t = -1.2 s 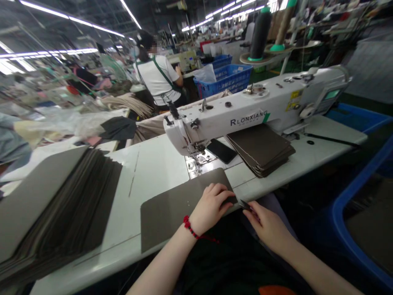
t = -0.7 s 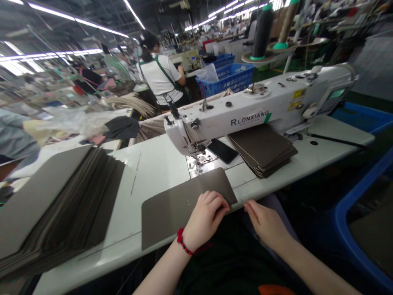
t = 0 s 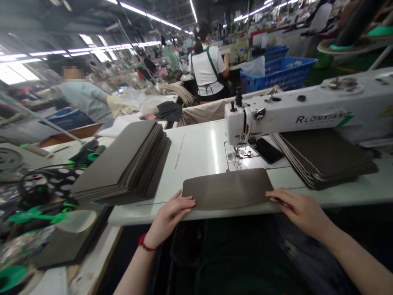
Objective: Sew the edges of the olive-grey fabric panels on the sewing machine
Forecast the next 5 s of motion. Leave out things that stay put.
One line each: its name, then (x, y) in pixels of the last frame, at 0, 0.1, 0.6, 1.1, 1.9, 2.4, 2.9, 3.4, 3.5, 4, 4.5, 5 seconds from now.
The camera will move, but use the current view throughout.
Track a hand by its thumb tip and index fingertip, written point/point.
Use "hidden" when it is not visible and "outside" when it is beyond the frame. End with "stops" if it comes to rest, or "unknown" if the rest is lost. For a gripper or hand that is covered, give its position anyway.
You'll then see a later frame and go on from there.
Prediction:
olive-grey fabric panel: (227, 189) (228, 190) (240, 225) (257, 221) (265, 271) outside outside outside (285, 294) outside outside outside
pink thread snips: (281, 202) (288, 193) (314, 182) (302, 199) (309, 266) outside outside outside outside outside outside (295, 275)
left hand: (188, 210)/(194, 204) (182, 201)/(185, 199) (185, 190)/(183, 192) (229, 211)/(230, 193) (248, 278)/(263, 278) outside/(274, 292) outside outside outside outside (262, 284)/(270, 277) (263, 286)/(271, 279)
right hand: (280, 203)/(268, 196) (283, 197)/(276, 191) (293, 185)/(289, 184) (284, 201)/(279, 202) (340, 275)/(333, 266) outside outside outside outside outside (281, 287)/(276, 285) (274, 277)/(279, 281)

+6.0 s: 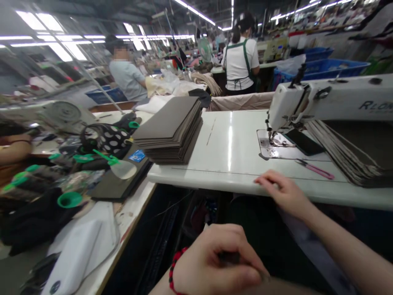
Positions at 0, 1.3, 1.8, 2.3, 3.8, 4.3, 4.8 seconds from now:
olive-grey fabric panel: (279, 287) hidden outside (242, 280) (292, 279) (293, 284) (291, 284)
red lighter: hidden hidden hidden (226, 197) (299, 237) (292, 235) (292, 235)
right hand: (262, 184)/(255, 181) (174, 204)/(176, 197) (174, 206)/(176, 200) (223, 197)/(220, 199) (300, 220)/(299, 251) (292, 219)/(293, 253) (291, 219)/(293, 253)

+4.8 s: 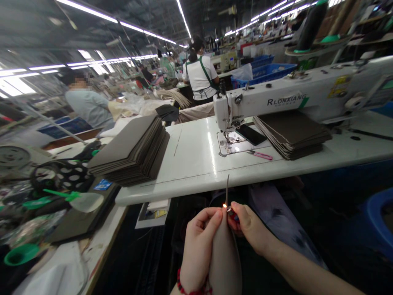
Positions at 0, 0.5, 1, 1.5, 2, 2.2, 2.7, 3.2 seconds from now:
olive-grey fabric panel: (225, 252) (225, 252) (229, 248) (226, 252) (228, 250) (224, 240) (167, 180) (15, 53)
red lighter: (233, 215) (233, 214) (240, 202) (238, 202) (243, 199) (243, 200) (241, 166) (199, 198)
left hand: (222, 214)/(226, 215) (222, 213)/(226, 215) (219, 214)/(221, 211) (219, 216)/(222, 212) (221, 218)/(223, 213) (212, 239)/(212, 233) unknown
right hand: (232, 202)/(236, 229) (232, 201)/(237, 229) (224, 209)/(238, 212) (226, 213)/(237, 214) (230, 210)/(234, 207) (233, 207)/(238, 210) (226, 170)/(225, 157) (191, 205)/(192, 201)

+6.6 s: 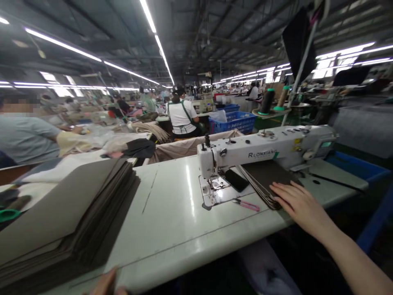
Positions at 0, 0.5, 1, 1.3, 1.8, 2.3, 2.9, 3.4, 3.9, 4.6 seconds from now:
olive-grey fabric panel: (270, 177) (296, 174) (218, 238) (197, 242) (201, 229) (206, 210) (207, 203) (206, 202) (204, 202) (203, 196)
pink thread snips: (247, 205) (247, 205) (247, 205) (235, 204) (216, 203) (222, 207) stops
right hand: (277, 200)/(270, 187) (288, 210)/(277, 203) (261, 184)/(256, 183) (243, 203)/(238, 199) (216, 202)/(213, 195) (225, 204)/(214, 194) stops

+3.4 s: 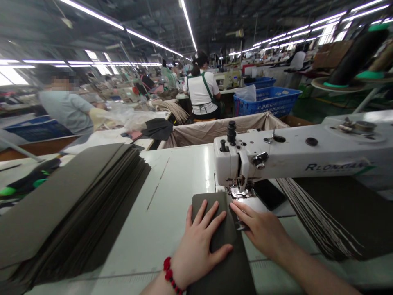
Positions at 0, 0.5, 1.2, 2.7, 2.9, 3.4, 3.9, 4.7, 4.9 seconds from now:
olive-grey fabric panel: (220, 250) (219, 250) (217, 235) (207, 176) (206, 173) (206, 172) (205, 170) (206, 172) (205, 174)
pink thread snips: (242, 225) (243, 225) (244, 226) (246, 227) (246, 228) (246, 227) (247, 228) (246, 225) (257, 236)
left hand: (228, 245)/(228, 213) (224, 241)/(225, 213) (221, 235)/(224, 213) (220, 226)/(221, 203) (221, 225)/(220, 201) unknown

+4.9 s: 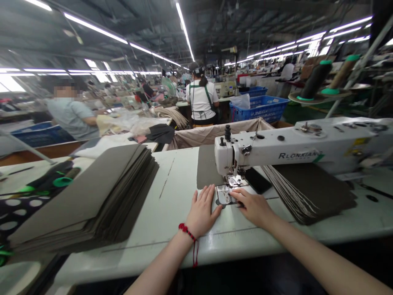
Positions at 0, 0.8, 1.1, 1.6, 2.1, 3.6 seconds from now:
olive-grey fabric panel: (207, 166) (181, 227) (201, 230) (206, 235) (211, 234) (196, 240)
pink thread snips: (248, 212) (302, 253) (307, 275) (295, 267) (285, 263) (272, 234)
left hand: (221, 204)/(216, 187) (178, 261)/(177, 236) (181, 261)/(197, 240) (251, 258)/(254, 231) (260, 243)/(264, 244) (150, 252)/(152, 244)
right hand: (242, 205)/(231, 193) (291, 245)/(279, 233) (290, 267)/(284, 266) (289, 268)/(286, 271) (285, 268)/(283, 269) (268, 239)/(261, 225)

